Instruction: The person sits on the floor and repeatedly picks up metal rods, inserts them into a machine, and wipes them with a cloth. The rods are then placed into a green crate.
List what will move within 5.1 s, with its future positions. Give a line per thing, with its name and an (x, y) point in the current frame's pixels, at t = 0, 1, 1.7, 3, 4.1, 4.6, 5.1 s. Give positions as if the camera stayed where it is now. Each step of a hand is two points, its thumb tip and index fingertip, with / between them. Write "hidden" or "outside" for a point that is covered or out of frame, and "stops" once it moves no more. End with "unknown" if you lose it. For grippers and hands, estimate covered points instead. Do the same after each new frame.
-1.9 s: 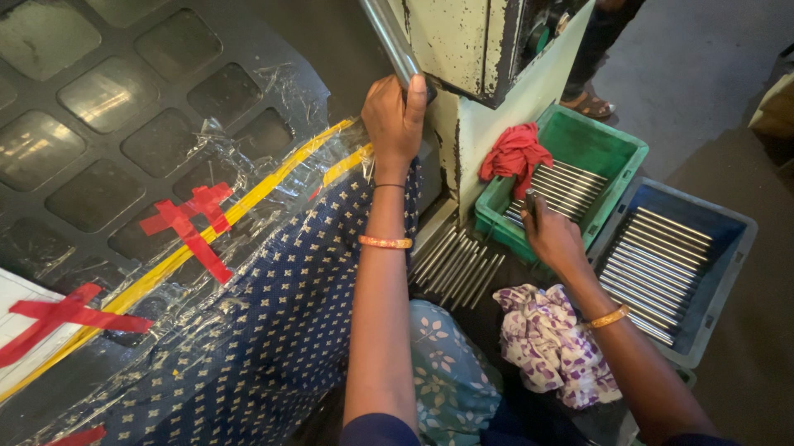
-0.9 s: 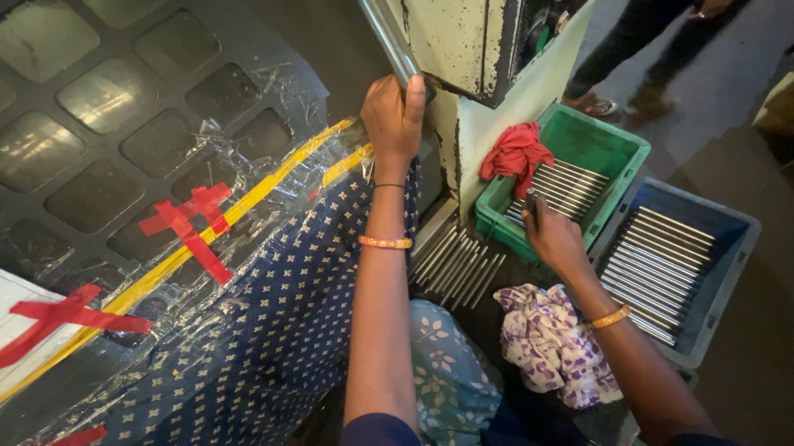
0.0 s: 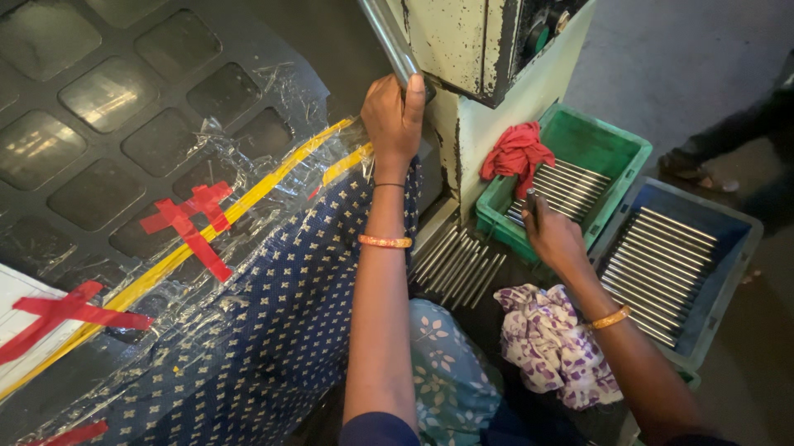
left hand: (418, 79)/(412, 92) (418, 78)/(411, 91) (420, 73)/(408, 100) (418, 73)/(409, 97) (415, 77)/(406, 101) stops

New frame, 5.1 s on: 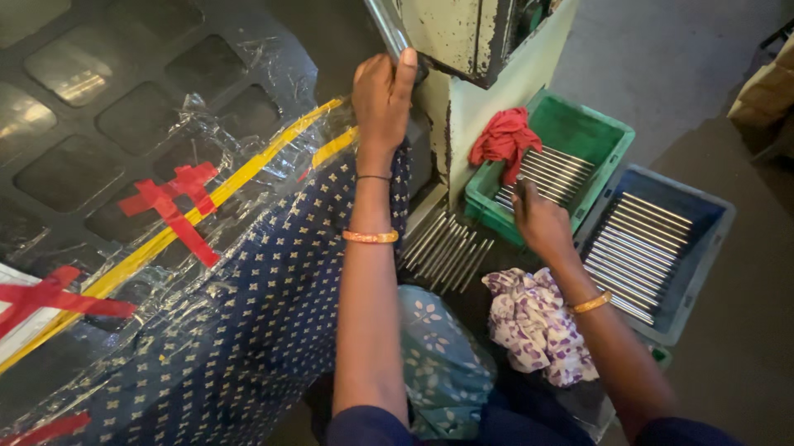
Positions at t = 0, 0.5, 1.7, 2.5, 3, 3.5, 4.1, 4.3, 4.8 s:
left hand: (411, 54)/(395, 86) (414, 52)/(394, 85) (425, 58)/(413, 75) (427, 57)/(411, 78) (426, 55)/(413, 70) (424, 56)/(405, 76) (422, 58)/(405, 75) (420, 58)/(401, 80) (412, 68)/(396, 89)

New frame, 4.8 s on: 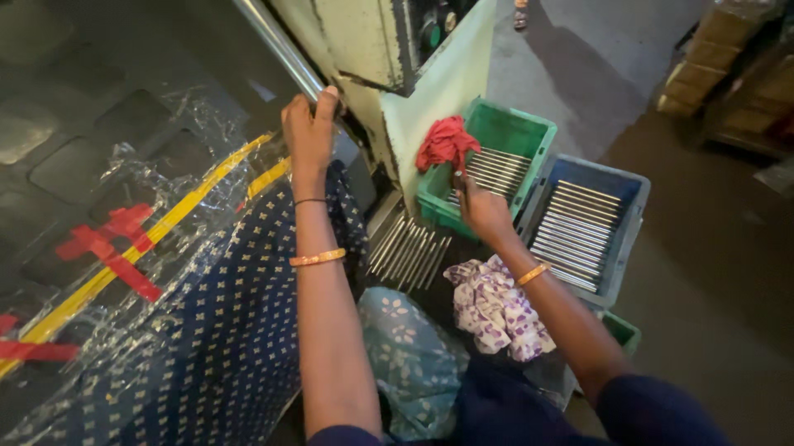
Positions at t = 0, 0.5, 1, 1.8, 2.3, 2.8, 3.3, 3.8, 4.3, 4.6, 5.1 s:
taped sliding machine door with steel handle: (107, 253) outside outside outside outside outside outside outside outside outside outside
short steel rod: (459, 182) (472, 172) (472, 186) (139, 326) hidden hidden hidden (98, 232) (54, 229) (44, 234) (42, 235)
short steel rod: hidden hidden (68, 253) (68, 253) (59, 258) (64, 255) (79, 262) (86, 262) (56, 260) stops
left hand: (332, 91)/(324, 112) (256, 158)/(263, 171) (43, 354)/(95, 334) outside outside outside outside outside outside outside outside
right hand: (459, 192)/(467, 178) (471, 181)/(479, 167) (463, 188)/(465, 185) (150, 256)/(136, 277) (100, 248)/(104, 259) (100, 245)/(96, 260) (115, 250)/(109, 264) (143, 226)/(124, 230) (104, 219)/(96, 233) (87, 224)/(74, 235) (88, 222)/(77, 234)

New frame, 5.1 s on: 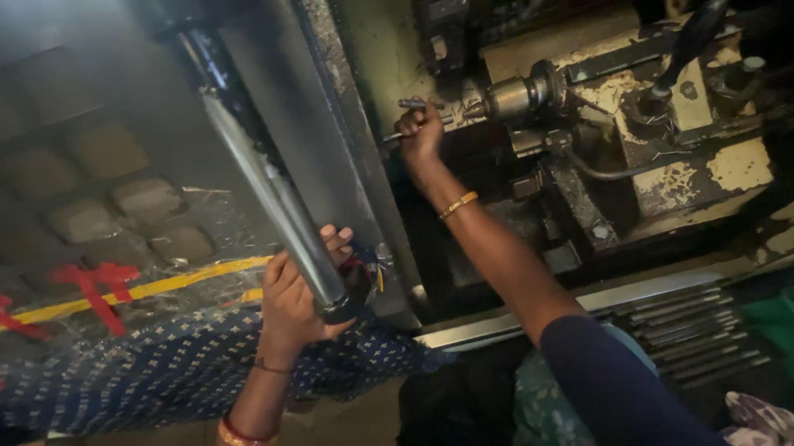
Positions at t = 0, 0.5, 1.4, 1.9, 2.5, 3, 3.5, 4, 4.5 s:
taped sliding machine door with steel handle: (89, 289) (125, 265) (196, 223) (190, 233) (149, 248) (136, 255) (181, 239) (267, 220) (379, 181)
short steel rod: (419, 104) (446, 131) (446, 131) (446, 131) (446, 131) (446, 131) (446, 131) hidden hidden
short steel rod: (416, 129) (461, 143) outside outside outside outside outside outside outside
left hand: (363, 296)/(346, 248) (365, 298)/(351, 255) (374, 275)/(368, 233) (369, 282)/(363, 243) (356, 296)/(363, 236) (363, 216)/(360, 247) (444, 187)/(437, 222) (610, 133)/(591, 169) outside
right hand: (430, 99)/(419, 106) (464, 127)/(438, 139) outside outside outside outside outside outside outside

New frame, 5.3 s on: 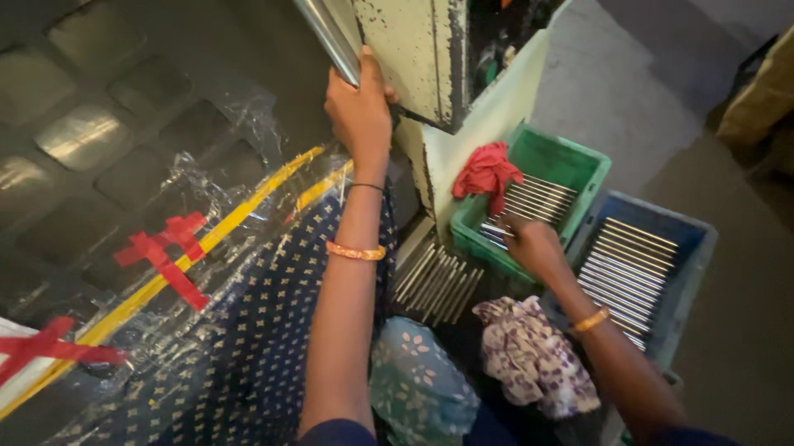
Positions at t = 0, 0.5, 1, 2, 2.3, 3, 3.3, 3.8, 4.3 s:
short steel rod: (500, 227) (495, 228) (497, 370) (559, 316) (543, 299) (558, 311) (566, 317) (522, 377) (525, 385)
white cloth with purple flowers: (533, 354) (533, 354) (517, 373) (563, 279) (558, 280) (557, 287) (554, 291) (570, 294) (570, 294)
small flat metal snap gauge: hidden hidden hidden (505, 331) (505, 331) (501, 326) (496, 330) (446, 344) (446, 350)
left hand: (367, 51)/(372, 73) (390, 258)/(403, 241) (434, 332)/(440, 316) (457, 338)/(462, 322) (474, 330)/(478, 322) (499, 342)/(482, 320) (495, 333)/(485, 333) (437, 317)/(447, 334) (437, 323)/(446, 340)
right hand: (505, 234)/(500, 218) (502, 231)/(498, 212) (491, 382)/(480, 337) (549, 311)/(558, 295) (540, 305)/(551, 280) (548, 305)/(559, 283) (559, 311)/(564, 293) (510, 387)/(506, 378) (538, 390)/(543, 376)

